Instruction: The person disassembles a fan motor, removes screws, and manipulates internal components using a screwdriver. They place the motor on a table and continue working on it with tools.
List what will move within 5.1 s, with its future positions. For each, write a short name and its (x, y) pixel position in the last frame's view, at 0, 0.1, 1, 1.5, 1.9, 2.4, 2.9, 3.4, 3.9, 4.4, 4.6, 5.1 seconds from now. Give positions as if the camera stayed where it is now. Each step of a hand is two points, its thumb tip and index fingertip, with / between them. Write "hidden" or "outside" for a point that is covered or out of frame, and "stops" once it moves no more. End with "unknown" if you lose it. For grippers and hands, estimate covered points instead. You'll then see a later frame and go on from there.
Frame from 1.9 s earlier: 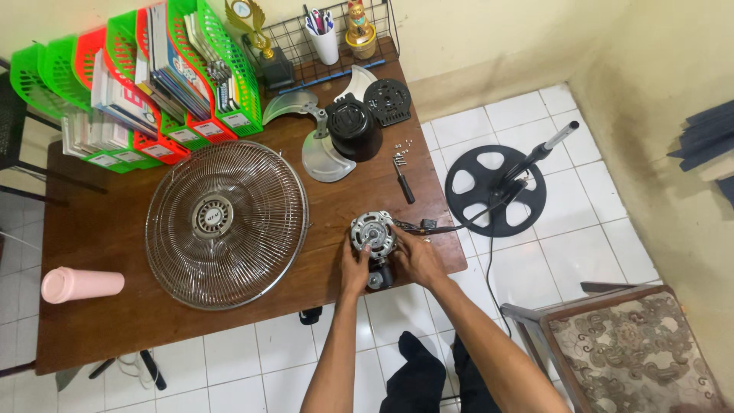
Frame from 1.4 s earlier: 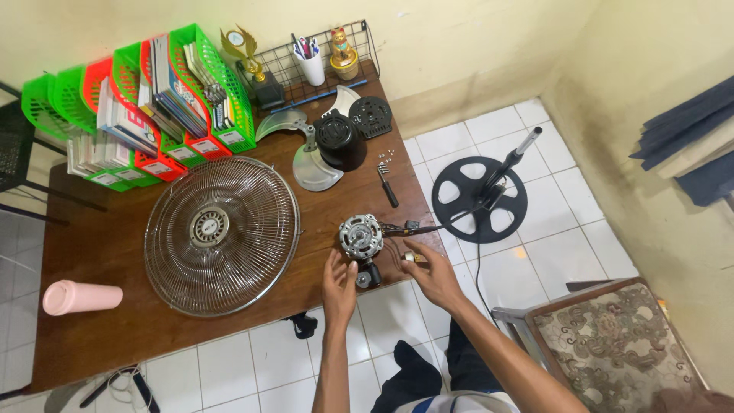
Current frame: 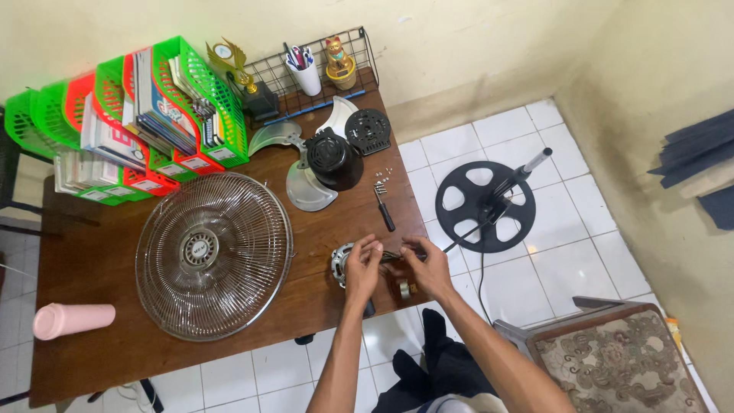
silver fan motor: (345, 265) (345, 265) (345, 265) (345, 265) (345, 265) (345, 265) (345, 265) (345, 265) (352, 271) (362, 262) stops
black-handled screwdriver: (384, 212) (384, 212) (386, 208) (383, 209) (373, 223) (355, 262) (342, 308) (350, 336) (380, 339) (380, 309) stops
left hand: (380, 247)/(374, 236) (383, 236)/(377, 227) (388, 219)/(383, 222) (389, 224)/(379, 222) (374, 243)/(369, 233) (364, 285)/(363, 272) (348, 326)/(349, 316) (348, 357)/(353, 351) (351, 297)/(331, 270) (363, 278)/(347, 247) stops
right hand: (402, 250)/(405, 239) (403, 240)/(406, 232) (396, 223)/(399, 216) (397, 231)/(398, 223) (385, 248)/(382, 236) (367, 300)/(367, 280) (351, 346)/(353, 326) (348, 377)/(350, 344) (376, 355)/(373, 351) (382, 313)/(379, 324) (383, 311)/(380, 324) (382, 306)/(379, 321)

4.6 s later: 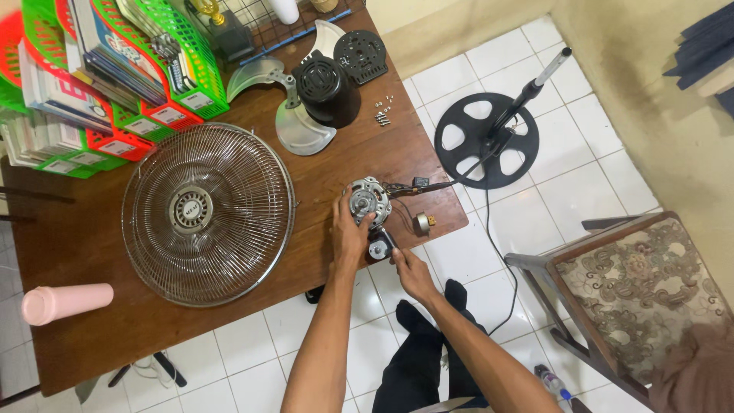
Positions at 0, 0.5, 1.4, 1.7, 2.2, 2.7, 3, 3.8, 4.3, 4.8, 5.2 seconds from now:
right hand: (396, 250)/(393, 265) (395, 244)/(393, 261) (402, 238)/(386, 260) (402, 234)/(394, 259) (394, 234)/(392, 260) (390, 238)/(390, 256) (393, 242)/(383, 255) (384, 248)/(386, 252) (397, 241)/(382, 255) (385, 246)/(390, 248) (391, 249)/(390, 255)

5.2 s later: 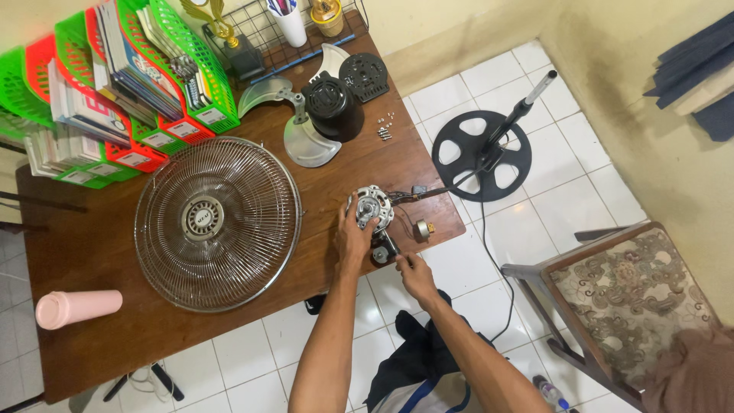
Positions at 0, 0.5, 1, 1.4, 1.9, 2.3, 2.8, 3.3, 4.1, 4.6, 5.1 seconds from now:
black-handled screwdriver: (392, 249) (399, 251) (401, 251) (403, 259) (396, 252) (397, 252) (401, 251) stops
left hand: (378, 221)/(354, 192) (379, 232)/(352, 215) (412, 258)/(401, 262) (404, 259)/(410, 261) (410, 258)/(406, 263) (407, 260)/(410, 263) (414, 261)/(406, 266) (413, 265)/(412, 263) (413, 262)/(409, 266) stops
right hand: (398, 257)/(396, 263) (406, 265)/(401, 258) (411, 265)/(415, 258) (417, 269)/(412, 271) (411, 274)/(412, 270) (415, 272)/(406, 270) (414, 277)/(416, 267) (418, 274)/(414, 274) (417, 272)/(414, 274) (421, 275)/(418, 273) (419, 276)/(420, 272)

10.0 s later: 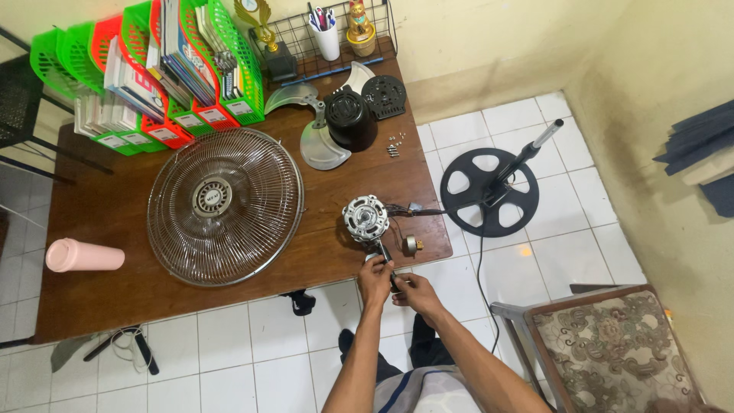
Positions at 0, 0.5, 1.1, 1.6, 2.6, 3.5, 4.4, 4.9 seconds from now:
left hand: (391, 263)/(383, 259) (391, 260)/(380, 257) (390, 259)/(386, 255) (391, 261)/(385, 258) (395, 262)/(389, 258) (383, 239)/(378, 244) (382, 243)/(381, 246) (379, 239)/(374, 239)

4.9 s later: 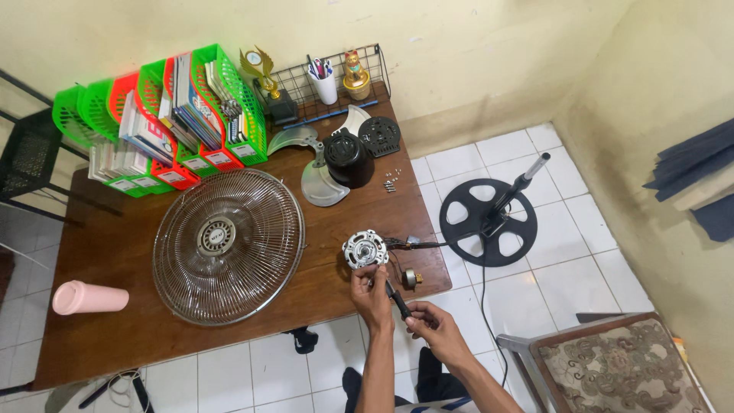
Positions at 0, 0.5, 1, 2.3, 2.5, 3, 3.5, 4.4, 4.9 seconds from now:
black-handled screwdriver: (396, 297) (385, 304) (356, 304) (331, 259) (331, 254) (355, 242) (353, 247) (325, 259) (310, 275)
left hand: (381, 268)/(376, 268) (374, 277)/(371, 265) (354, 284)/(345, 259) (338, 263)/(338, 245) (338, 253)/(336, 236) (363, 239)/(361, 227) (361, 243)/(358, 233) (334, 256)/(329, 244) (317, 271)/(314, 258)
right hand: (407, 320)/(405, 310) (393, 329)/(389, 313) (360, 324)/(359, 306) (377, 248)/(377, 242) (387, 227)/(387, 222) (402, 202)/(402, 198) (400, 193)/(398, 192) (420, 217)/(422, 213) (360, 268)/(359, 262)

